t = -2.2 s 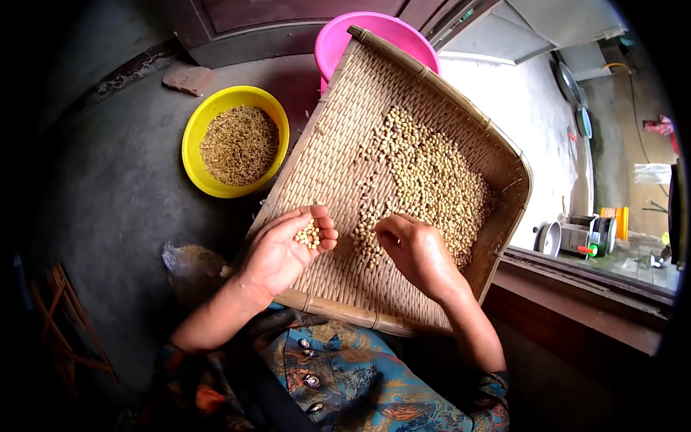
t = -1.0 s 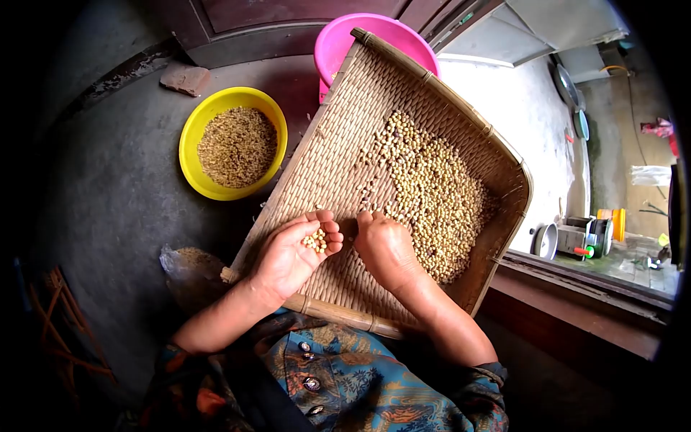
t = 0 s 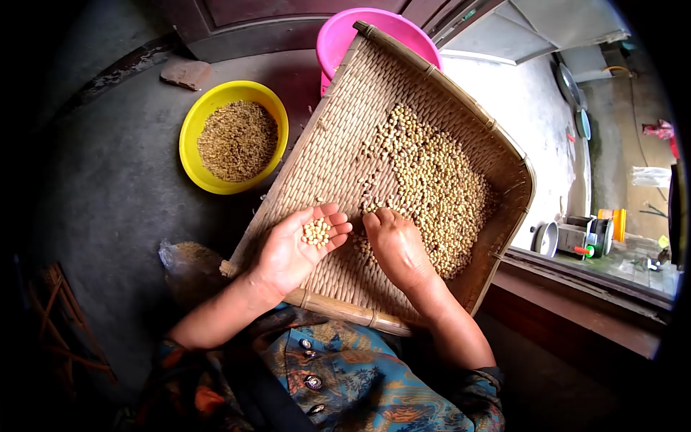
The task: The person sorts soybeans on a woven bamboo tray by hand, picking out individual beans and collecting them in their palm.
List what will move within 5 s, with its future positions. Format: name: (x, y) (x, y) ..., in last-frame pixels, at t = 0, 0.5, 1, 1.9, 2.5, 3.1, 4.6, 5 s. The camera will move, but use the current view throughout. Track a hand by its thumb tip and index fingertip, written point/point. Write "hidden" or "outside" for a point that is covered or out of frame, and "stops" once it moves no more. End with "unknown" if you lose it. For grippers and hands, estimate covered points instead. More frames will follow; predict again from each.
right hand: (375, 232)/(375, 226) (374, 232)/(372, 221) (393, 231)/(390, 228) (378, 240)/(375, 234) (378, 237)/(377, 233) (381, 243)/(375, 232) (369, 249)/(368, 242) (368, 250)/(367, 241)

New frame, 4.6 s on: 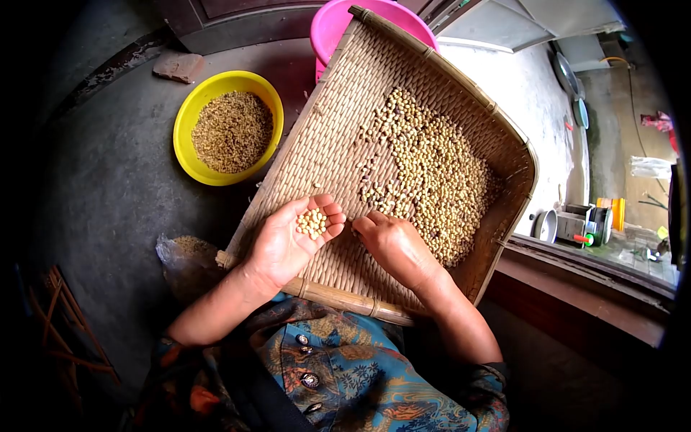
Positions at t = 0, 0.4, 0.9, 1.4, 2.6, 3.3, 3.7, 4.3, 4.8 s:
handful of soybeans: hidden (311, 224) (309, 224) (306, 223) (308, 224) outside hidden hidden hidden
right hand: (369, 236)/(368, 230) (368, 238)/(367, 229) (365, 230)/(364, 218) (356, 231)/(358, 227) (365, 235)/(366, 232) (387, 299)/(395, 266) (422, 317)/(429, 316) (414, 306)/(422, 303) (410, 304)/(416, 298)

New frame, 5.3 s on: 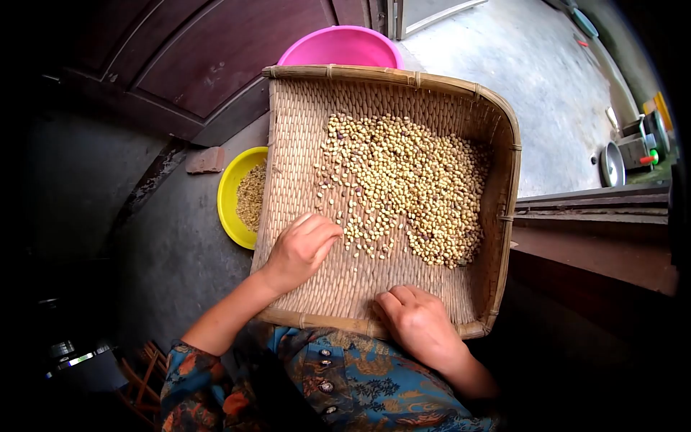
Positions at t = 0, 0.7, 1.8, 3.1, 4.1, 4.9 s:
small handful of soybeans: hidden hidden (322, 232) (306, 254) (302, 249) (306, 254)
left hand: (332, 239)/(337, 231) (352, 231)/(353, 218) (316, 233)/(325, 227) (305, 244)/(312, 237) (293, 236)/(306, 234) (294, 237)/(310, 234)
right hand: (392, 314)/(392, 309) (383, 309)/(388, 304) (391, 293)/(393, 285) (360, 250)/(361, 243) (378, 242)/(375, 238) (358, 247)/(356, 241)

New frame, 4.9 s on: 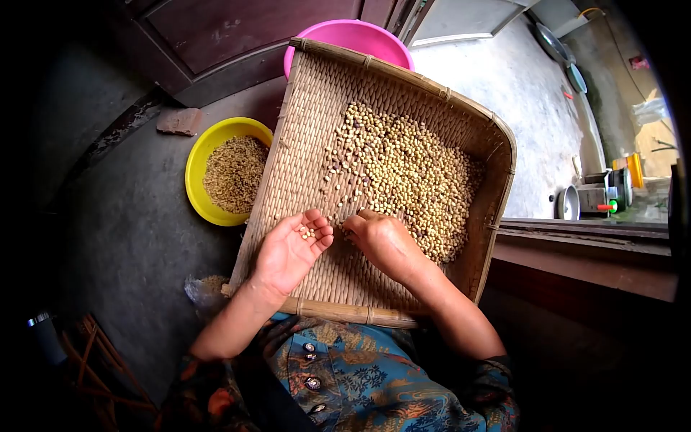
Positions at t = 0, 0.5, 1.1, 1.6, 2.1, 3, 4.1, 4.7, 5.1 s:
small handful of soybeans: (308, 233) (305, 233) (304, 232) (304, 230) (298, 229) hidden (294, 228) (297, 230) (304, 237)
right hand: (358, 234)/(357, 228) (358, 235)/(356, 228) (353, 234)/(353, 230) (353, 226)/(351, 222) (356, 224)/(354, 223) (346, 218)/(344, 211) (345, 239)/(346, 237) (381, 253)/(380, 243) (381, 255)/(378, 247)

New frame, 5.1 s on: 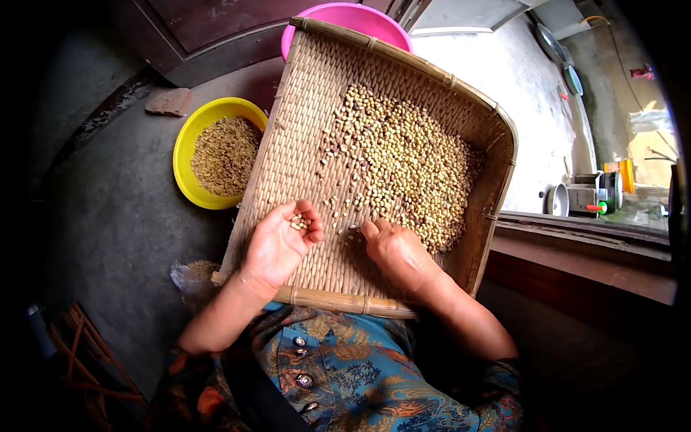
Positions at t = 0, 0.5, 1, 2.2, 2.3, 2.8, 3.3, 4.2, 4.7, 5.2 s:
small handful of soybeans: (299, 221) (313, 231) (306, 228) (304, 228) (300, 226) (295, 222) (291, 219) (260, 206) (259, 206) (266, 209)
left hand: (291, 203)/(304, 207) (305, 208)/(323, 215) (298, 206)/(312, 212) (296, 206)/(312, 213) (294, 204)/(309, 210) (288, 202)/(300, 206) (284, 199)/(296, 203) (247, 187)/(258, 187) (248, 187)/(258, 188) (255, 190)/(270, 190)
right hand: (378, 242)/(375, 234) (370, 230)/(370, 218) (372, 229)/(372, 225) (356, 238)/(358, 233) (358, 238)/(360, 234) (380, 230)/(377, 224) (367, 240)/(359, 232) (387, 204)/(384, 191) (355, 220)/(350, 211) (314, 226)/(314, 221)

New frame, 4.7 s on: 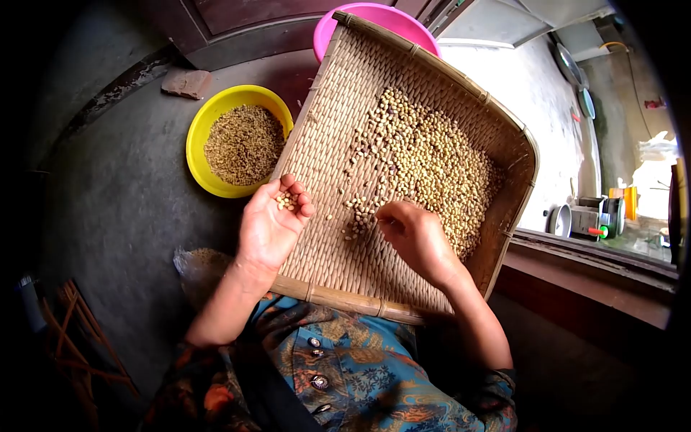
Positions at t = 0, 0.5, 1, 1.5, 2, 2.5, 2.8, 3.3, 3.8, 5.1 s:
small handful of soybeans: (286, 201) (292, 204) (314, 212) (315, 212) (322, 216) (320, 217) (320, 216) (320, 217) (327, 216) (321, 216)
left hand: (276, 179)/(287, 181) (282, 184)/(298, 184) (306, 191)/(321, 197) (310, 191)/(324, 197) (315, 194)/(334, 197) (316, 196)/(330, 200) (316, 196)/(331, 199) (316, 197)/(331, 200) (320, 194)/(340, 196) (315, 196)/(333, 197)
right hand: (382, 224)/(377, 215) (339, 226)/(339, 221) (396, 192)/(395, 187) (388, 184)/(388, 184) (420, 182)/(416, 176) (397, 196)/(396, 192) (395, 197)/(394, 192) (393, 190)/(391, 190) (390, 197)/(388, 187) (380, 208)/(378, 192)

